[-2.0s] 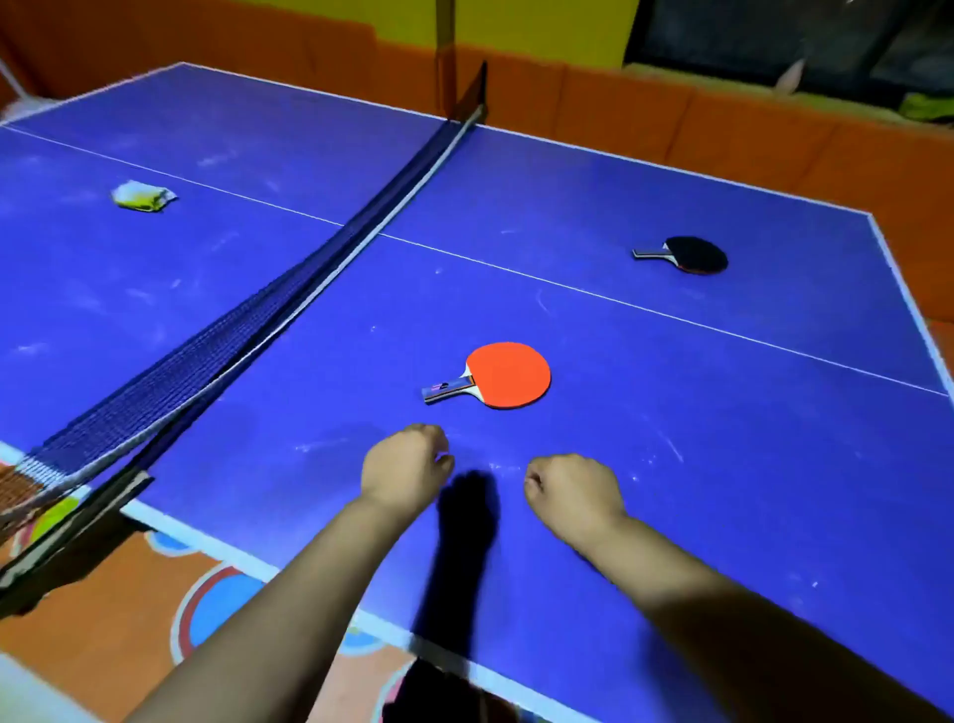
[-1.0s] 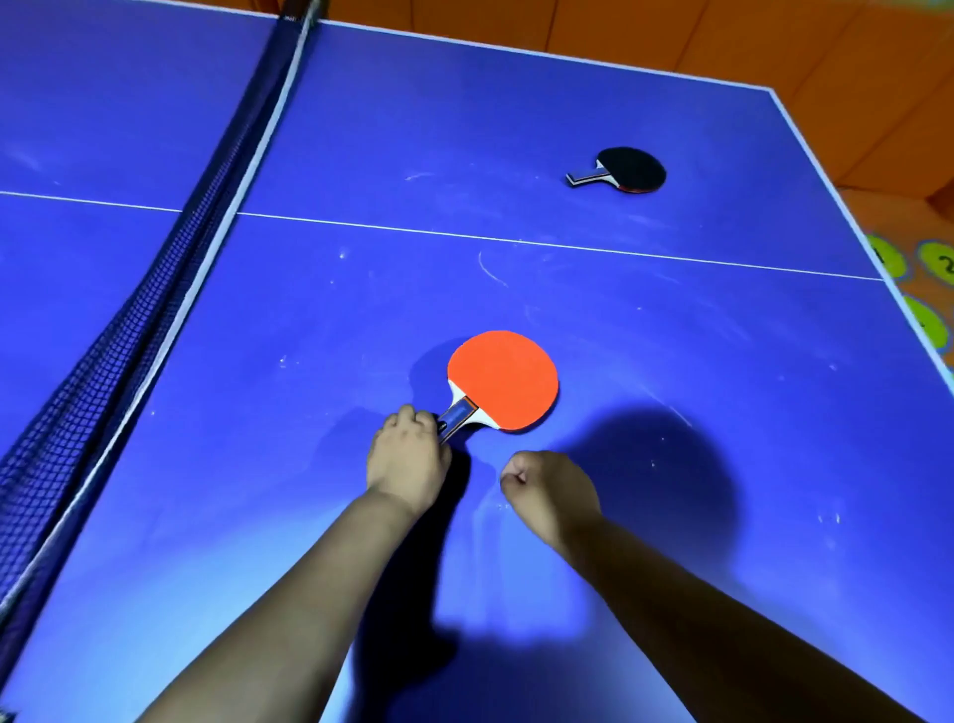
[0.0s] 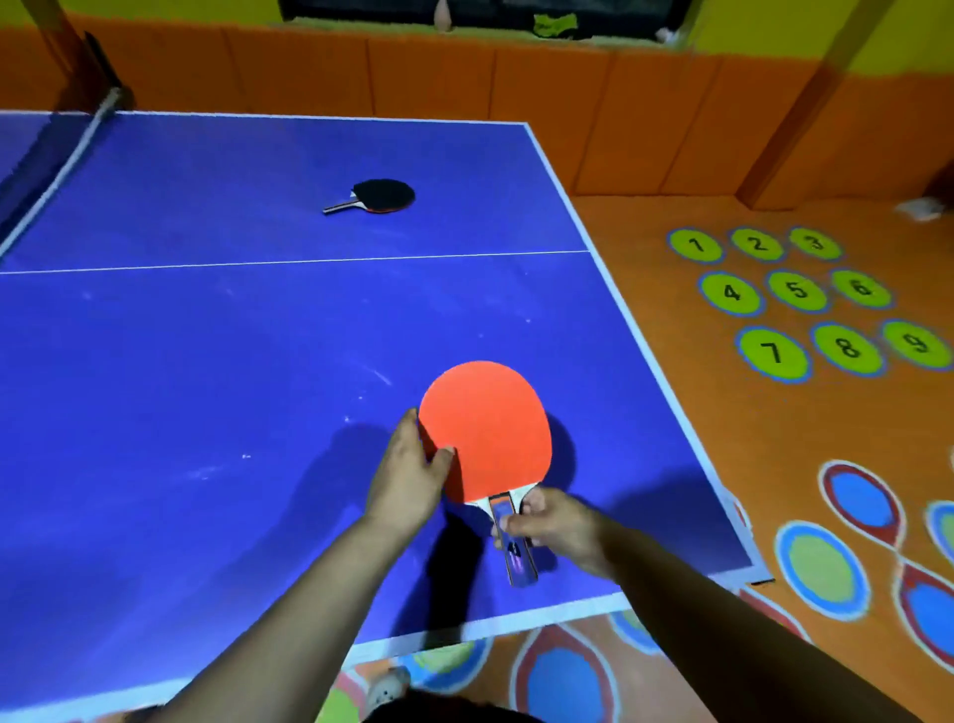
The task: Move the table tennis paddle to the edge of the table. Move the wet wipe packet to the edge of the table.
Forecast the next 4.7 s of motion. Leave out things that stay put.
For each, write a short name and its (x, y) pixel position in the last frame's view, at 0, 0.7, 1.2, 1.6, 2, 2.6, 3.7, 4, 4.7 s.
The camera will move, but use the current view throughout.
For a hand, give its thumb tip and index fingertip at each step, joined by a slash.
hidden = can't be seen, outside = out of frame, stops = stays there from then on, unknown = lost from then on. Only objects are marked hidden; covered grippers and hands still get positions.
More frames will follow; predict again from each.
red table tennis paddle: (489, 444) (630, 496) (662, 529) (655, 519) (680, 510) (629, 537) stops
left hand: (453, 450)/(429, 413) (596, 512)/(574, 485) (660, 564)/(609, 527) (645, 557)/(606, 524) (597, 609)/(568, 582) outside unknown
right hand: (500, 524)/(492, 518) (691, 547)/(701, 534) (723, 529)/(706, 506) (724, 548)/(710, 514) (659, 563)/(637, 532) outside outside outside outside

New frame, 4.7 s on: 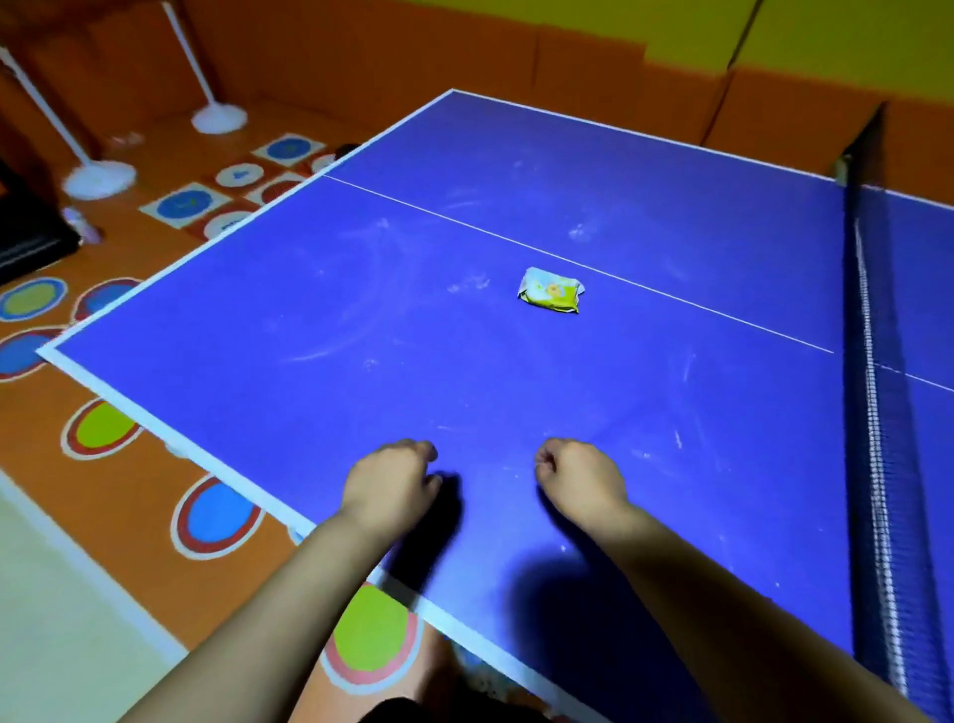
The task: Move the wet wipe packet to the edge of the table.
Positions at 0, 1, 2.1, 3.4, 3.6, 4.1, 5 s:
white and yellow wet wipe packet: (552, 291) (551, 299) (876, 688) hidden hidden hidden outside
left hand: (439, 462)/(436, 439) (527, 291)/(527, 275) (893, 639)/(934, 643) unknown
right hand: (549, 453)/(542, 454) (568, 293)/(572, 306) outside unknown

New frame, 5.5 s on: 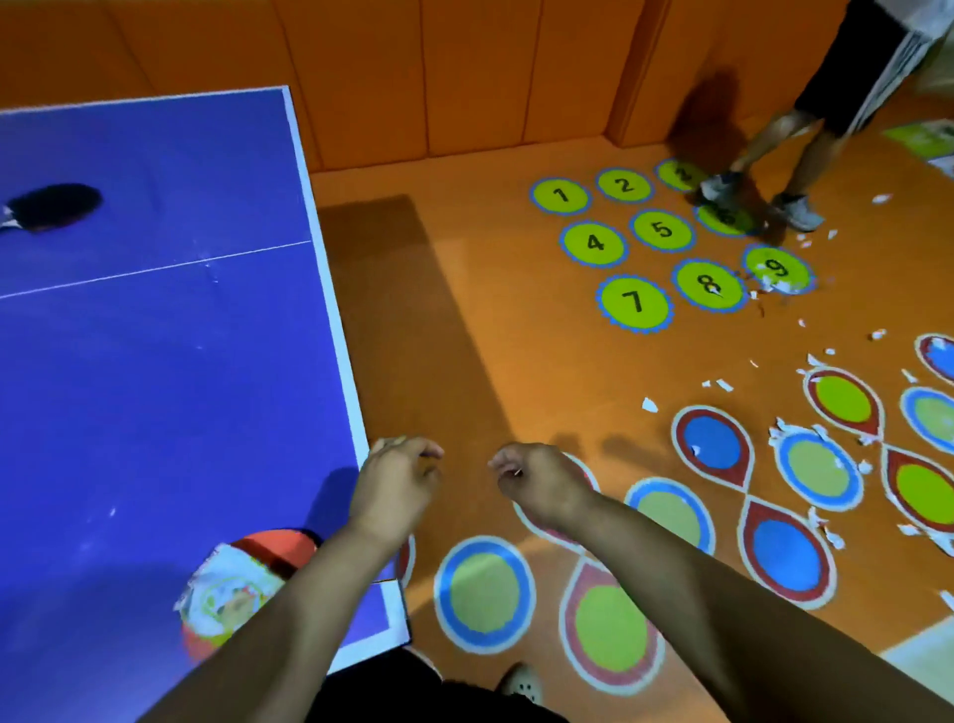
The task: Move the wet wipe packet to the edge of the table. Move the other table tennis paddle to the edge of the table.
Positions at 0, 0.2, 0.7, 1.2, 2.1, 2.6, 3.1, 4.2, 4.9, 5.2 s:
black and red table tennis paddle: (49, 207) (49, 207) (49, 207) (49, 207) (49, 207) (49, 207) (31, 208) (136, 211) (267, 433) (198, 562)
left hand: (429, 461)/(439, 447) (439, 437)/(446, 425) (460, 309)/(464, 301) (408, 222)/(407, 217) (176, 179)/(162, 178) (69, 176)/(55, 181) (33, 202)/(21, 207) (119, 218)/(105, 233) (290, 431)/(293, 429) (277, 536)/(228, 558)
right hand: (502, 475)/(487, 468) (512, 433)/(497, 432) (522, 294)/(509, 297) (467, 209)/(457, 218) (235, 152)/(231, 162) (97, 158)/(99, 170) outside (67, 211)/(75, 208) (246, 417)/(252, 405) (214, 506)/(216, 468)

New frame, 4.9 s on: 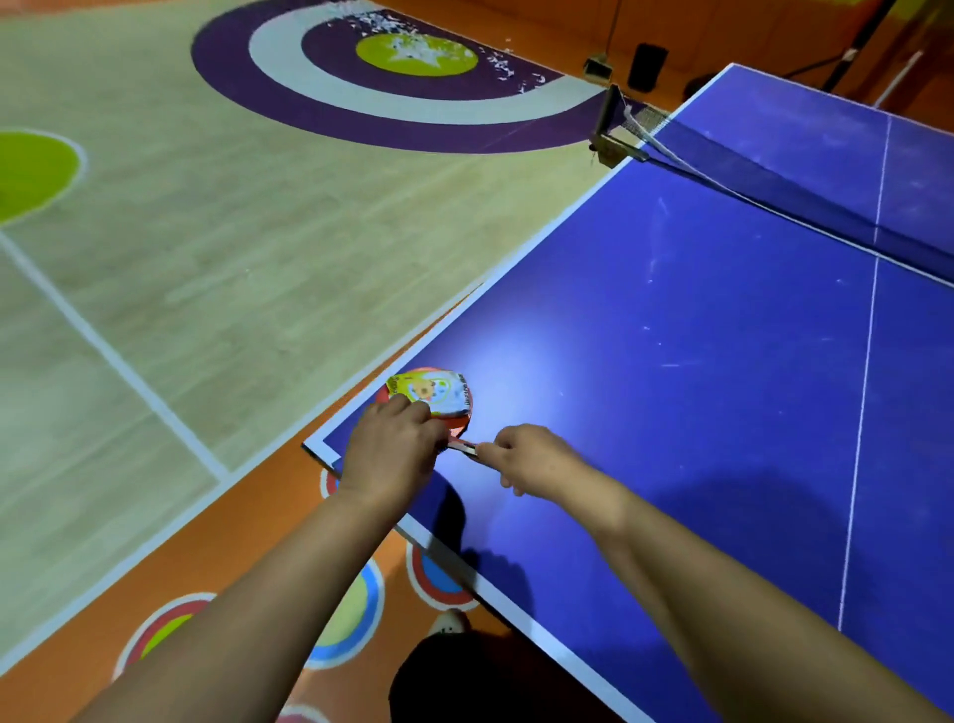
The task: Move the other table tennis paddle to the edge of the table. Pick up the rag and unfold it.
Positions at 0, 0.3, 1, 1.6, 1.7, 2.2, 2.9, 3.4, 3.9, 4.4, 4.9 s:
black and red table tennis paddle: (440, 437) (402, 353) (498, 403) (433, 400) (433, 402) (434, 420) (416, 397) stops
white and yellow wet wipe packet: (428, 392) (428, 392) (438, 393) (367, 351) (367, 350) (429, 391) (418, 389) stops
left hand: (426, 452)/(426, 456) (377, 392)/(389, 360) (410, 416)/(425, 366) (354, 366)/(347, 330) (357, 365)/(349, 330) (404, 404)/(417, 364) (481, 451)/(503, 445) outside outside unknown
right hand: (475, 444)/(495, 467) (437, 386)/(460, 404) (480, 440)/(488, 457) (403, 432)/(415, 446) (401, 435)/(416, 447) (380, 451)/(403, 457) (507, 507)/(515, 508) outside unknown

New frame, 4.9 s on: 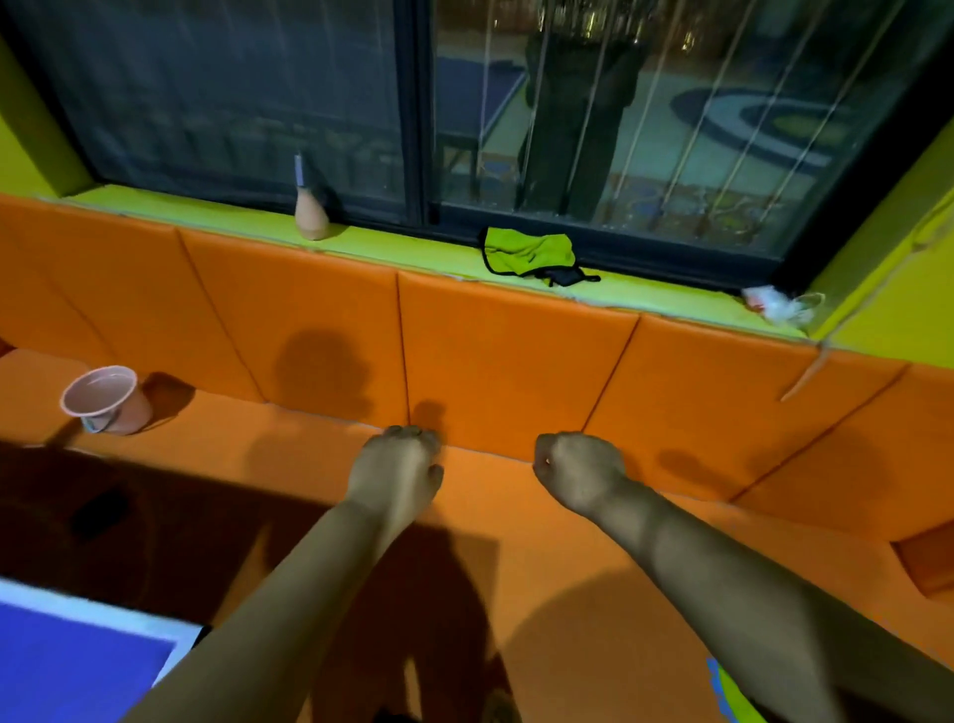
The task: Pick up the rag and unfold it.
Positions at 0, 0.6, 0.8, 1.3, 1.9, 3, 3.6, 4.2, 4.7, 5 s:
green and black rag: (531, 253) (531, 253) (531, 253) (524, 247) (498, 206) (81, 447) outside outside outside outside
left hand: (438, 456)/(437, 437) (478, 273)/(474, 270) (484, 240)/(481, 242) (487, 240)/(484, 238) (495, 227)/(472, 208) outside/(12, 423) outside outside outside outside
right hand: (543, 450)/(542, 459) (557, 279)/(557, 291) (560, 252)/(556, 258) (554, 238)/(565, 236) (485, 169)/(497, 175) (79, 378)/(83, 387) outside outside outside outside

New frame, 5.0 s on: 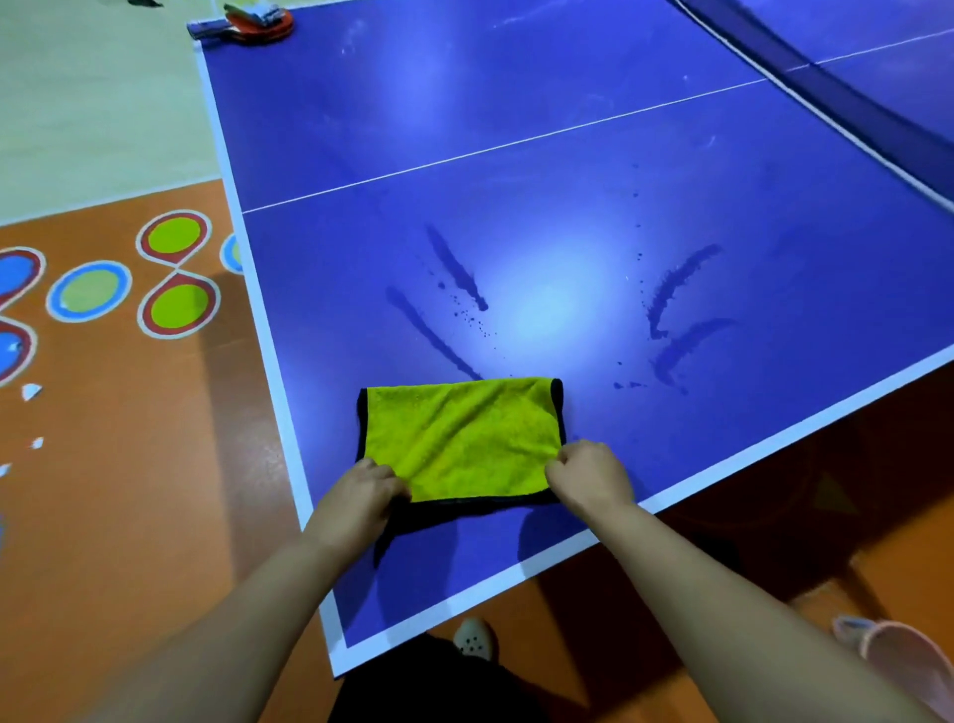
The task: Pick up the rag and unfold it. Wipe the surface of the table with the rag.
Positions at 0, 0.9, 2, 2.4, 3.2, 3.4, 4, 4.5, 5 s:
green and black rag: (462, 443) (447, 430) (452, 461) (457, 473) (427, 458) (430, 454) (436, 457) (430, 450) (437, 448)
left hand: (381, 528)/(401, 516) (354, 398)/(353, 392) (504, 622)/(480, 549) (456, 630)/(456, 598) (352, 453)/(369, 436) (375, 469)/(388, 432) (395, 446)/(391, 419) (398, 426)/(395, 427) (342, 417)/(332, 407)
right hand: (562, 466)/(568, 480) (557, 414)/(558, 405) (557, 525)/(565, 528) (563, 548)/(569, 552) (456, 460)/(465, 441) (452, 461)/(460, 440) (447, 432)/(433, 395) (454, 438)/(451, 428) (401, 424)/(472, 399)

